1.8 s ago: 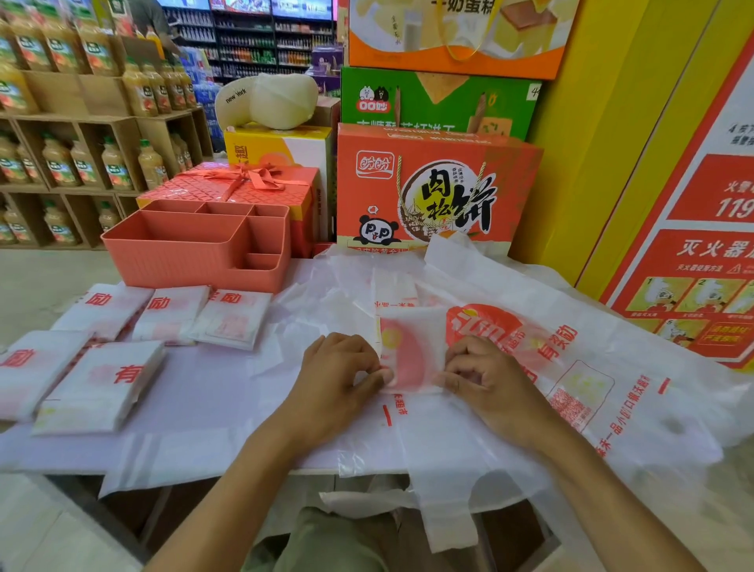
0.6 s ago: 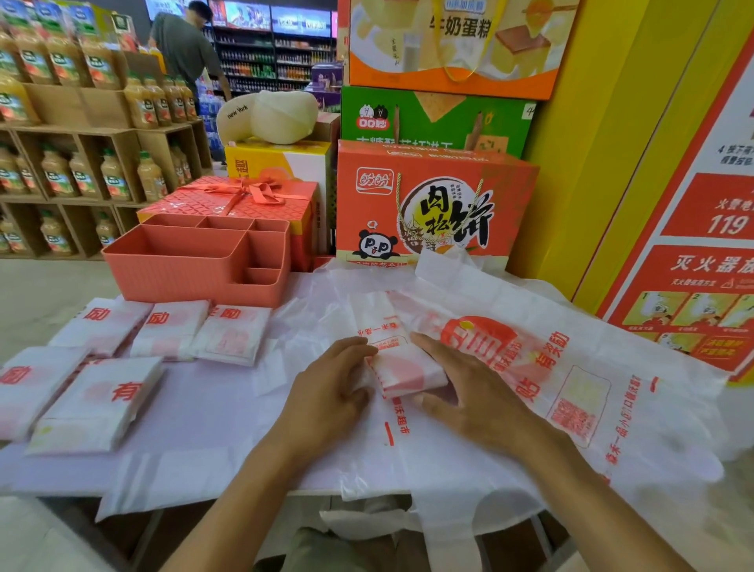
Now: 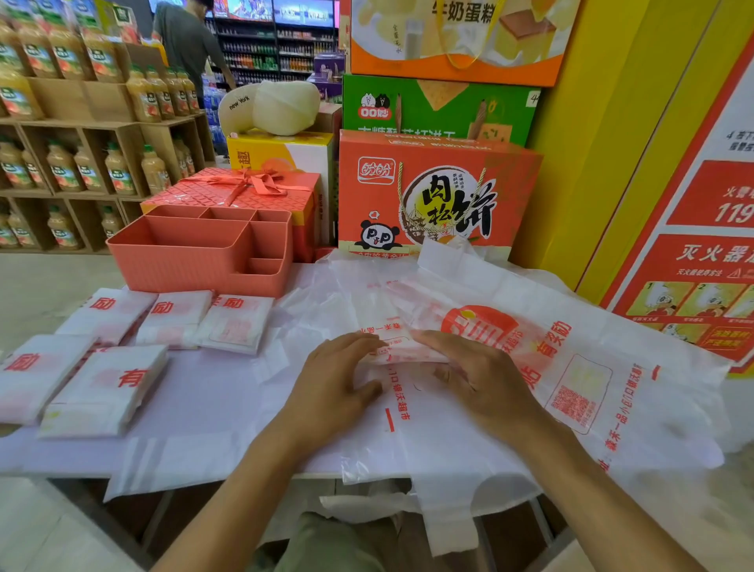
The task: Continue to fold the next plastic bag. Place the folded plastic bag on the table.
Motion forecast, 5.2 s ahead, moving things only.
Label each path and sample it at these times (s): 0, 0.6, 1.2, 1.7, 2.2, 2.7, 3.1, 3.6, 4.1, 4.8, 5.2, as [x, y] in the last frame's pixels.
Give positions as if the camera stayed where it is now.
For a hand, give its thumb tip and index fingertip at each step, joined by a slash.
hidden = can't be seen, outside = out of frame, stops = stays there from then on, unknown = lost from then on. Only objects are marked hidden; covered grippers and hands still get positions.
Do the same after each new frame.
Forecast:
white plastic bag with red print: [398, 346] [406, 349] [401, 350] [403, 357] [408, 359] [384, 365] [318, 393] [216, 377] [201, 384] [187, 382] [184, 388]
left hand: [383, 377]/[386, 342] [389, 379]/[387, 364] [379, 363]/[368, 372] [381, 368]/[382, 330] [389, 360]/[389, 319] [383, 371]/[388, 344] [331, 420]/[328, 380] [246, 389]/[235, 359] [221, 407]/[217, 357] [250, 386]/[250, 340] [354, 413]/[349, 349]
right hand: [425, 366]/[417, 331] [421, 375]/[412, 357] [424, 365]/[426, 377] [420, 368]/[418, 321] [425, 371]/[420, 327] [448, 364]/[459, 320] [447, 392]/[455, 346] [339, 420]/[355, 354] [325, 424]/[337, 360] [425, 387]/[450, 353] [512, 411]/[521, 360]

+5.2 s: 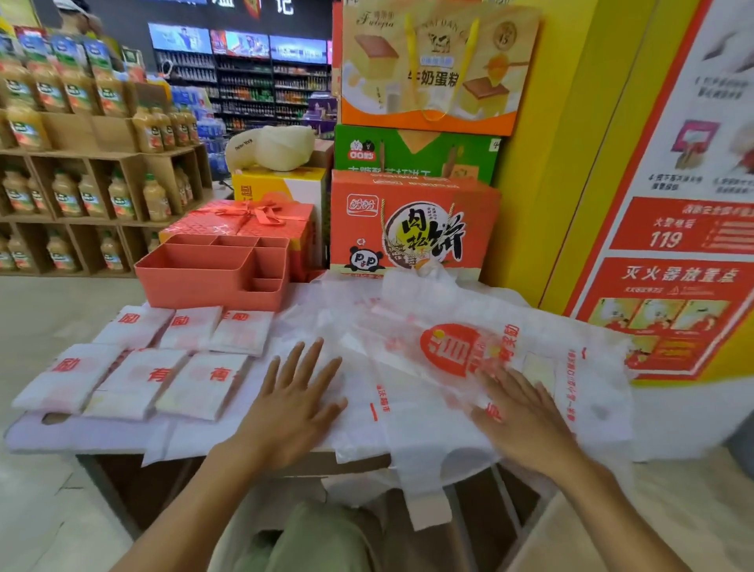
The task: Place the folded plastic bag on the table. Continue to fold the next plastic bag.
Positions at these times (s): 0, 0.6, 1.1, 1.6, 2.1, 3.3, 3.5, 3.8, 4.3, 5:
white plastic bag with red print: [483, 357] [464, 361] [462, 373] [455, 360] [449, 362] [446, 371] [446, 368] [449, 369] [447, 367] [449, 356]
left hand: [341, 399]/[338, 351] [381, 400]/[397, 383] [345, 368]/[345, 375] [324, 383]/[347, 346] [399, 390]/[404, 360] [349, 404]/[326, 353] [354, 406]/[340, 351] [362, 395]/[362, 368] [330, 368]/[338, 365] [344, 335]/[342, 320]
right hand: [468, 399]/[478, 360] [462, 448]/[455, 380] [577, 401]/[562, 416] [564, 399]/[574, 378] [479, 386]/[469, 358] [541, 422]/[547, 383] [548, 426]/[550, 387] [549, 447]/[547, 396] [565, 425]/[550, 394] [575, 374]/[576, 381]

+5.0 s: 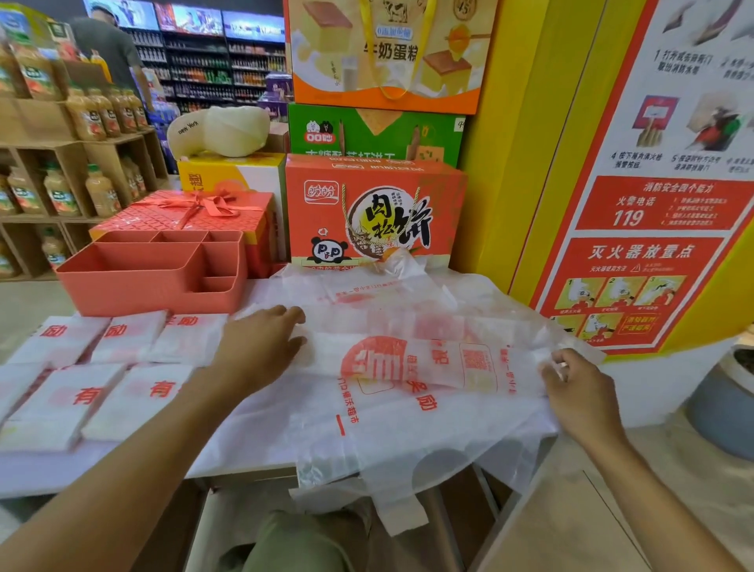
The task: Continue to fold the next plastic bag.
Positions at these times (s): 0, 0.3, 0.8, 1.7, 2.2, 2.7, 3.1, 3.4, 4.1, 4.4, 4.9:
white plastic bag with red print: [418, 351] [423, 349] [394, 356] [419, 360] [417, 359] [419, 358] [422, 347] [422, 327] [407, 341] [402, 348] [398, 348]
left hand: [305, 335]/[304, 318] [344, 351]/[342, 339] [347, 366]/[351, 340] [354, 378]/[351, 337] [343, 377]/[329, 332] [346, 387]/[339, 338] [319, 350]/[320, 344] [330, 326]/[336, 285] [358, 351]/[358, 319] [336, 353]/[330, 319] [332, 352]/[323, 319]
right hand: [547, 361]/[548, 368] [533, 357]/[549, 346] [400, 358]/[398, 334] [483, 386]/[491, 349] [493, 386]/[508, 350] [498, 399]/[501, 358] [531, 367]/[516, 357] [533, 340]/[526, 303] [425, 354]/[426, 324] [473, 359]/[475, 330] [477, 352]/[491, 329]

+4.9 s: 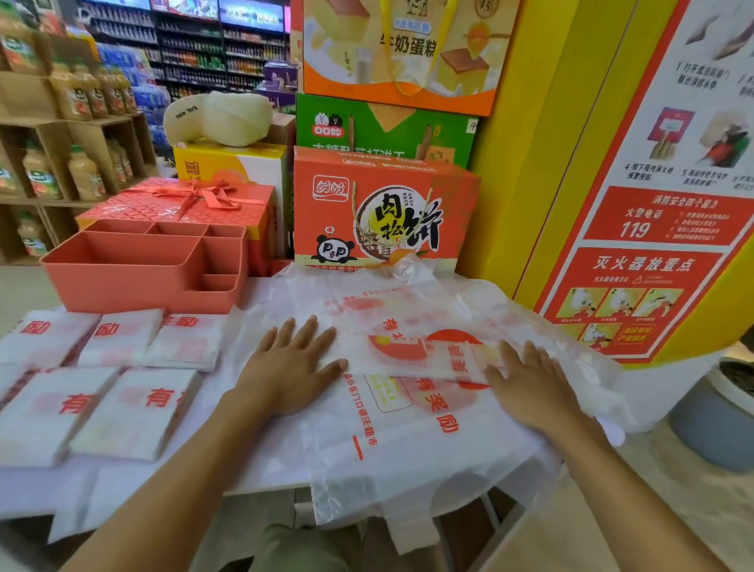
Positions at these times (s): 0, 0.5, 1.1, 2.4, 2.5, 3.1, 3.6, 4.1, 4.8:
white plastic bag with red print: [410, 356] [401, 356] [416, 356] [421, 361] [421, 358] [445, 361] [442, 363] [446, 362] [438, 354]
left hand: [342, 359]/[331, 323] [342, 360]/[331, 323] [336, 365]/[332, 329] [283, 352]/[311, 341] [281, 348]/[315, 337] [343, 358]/[376, 339] [361, 358]/[367, 343] [374, 381]/[374, 349] [345, 376]/[373, 356]
right hand: [492, 363]/[504, 339] [379, 356]/[383, 324] [431, 361]/[429, 331] [428, 365]/[430, 335] [424, 367]/[427, 335] [427, 369]/[421, 342] [426, 369]/[422, 341] [426, 388]/[417, 340] [440, 372]/[433, 349]

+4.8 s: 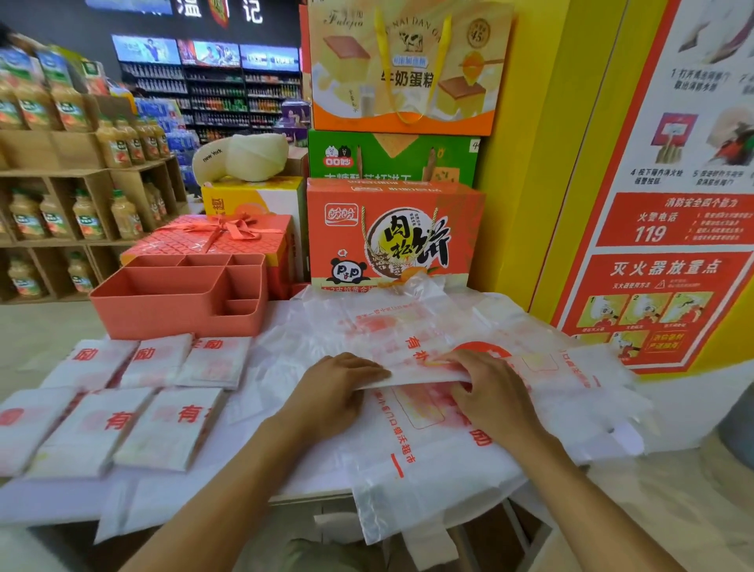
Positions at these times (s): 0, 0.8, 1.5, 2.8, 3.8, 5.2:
white plastic bag with red print: [448, 367] [410, 281] [385, 376] [378, 361] [373, 370] [378, 366]
left hand: [358, 391]/[385, 371] [366, 393]/[393, 372] [345, 475]/[376, 440] [375, 406]/[355, 427] [377, 396]/[378, 374] [373, 388]/[342, 415]
right hand: [451, 384]/[443, 362] [433, 279]/[411, 244] [394, 370]/[384, 336] [401, 403]/[423, 425] [398, 417]/[403, 429] [404, 407]/[422, 420]

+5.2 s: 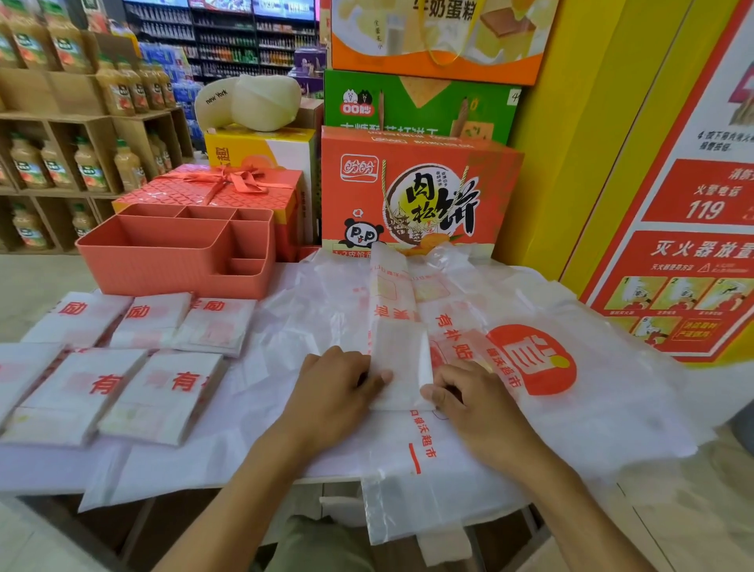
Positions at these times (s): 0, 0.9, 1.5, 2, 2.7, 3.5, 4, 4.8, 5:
white plastic bag with red print: [396, 340] [408, 341] [409, 365] [417, 356] [412, 349] [405, 355] [398, 363] [409, 361] [407, 370]
left hand: [389, 364]/[353, 392] [383, 375]/[380, 317] [376, 388]/[388, 338] [391, 373]/[399, 353] [388, 392]/[400, 354] [376, 353]/[382, 382] [380, 381]/[381, 325] [381, 364]/[370, 381] [387, 369]/[389, 355]
right hand: [423, 387]/[443, 403] [415, 398]/[418, 345] [418, 404]/[420, 373] [437, 364]/[432, 363] [437, 375]/[418, 350] [431, 374]/[438, 397] [420, 386]/[417, 333] [424, 383]/[420, 345] [425, 384]/[419, 349]

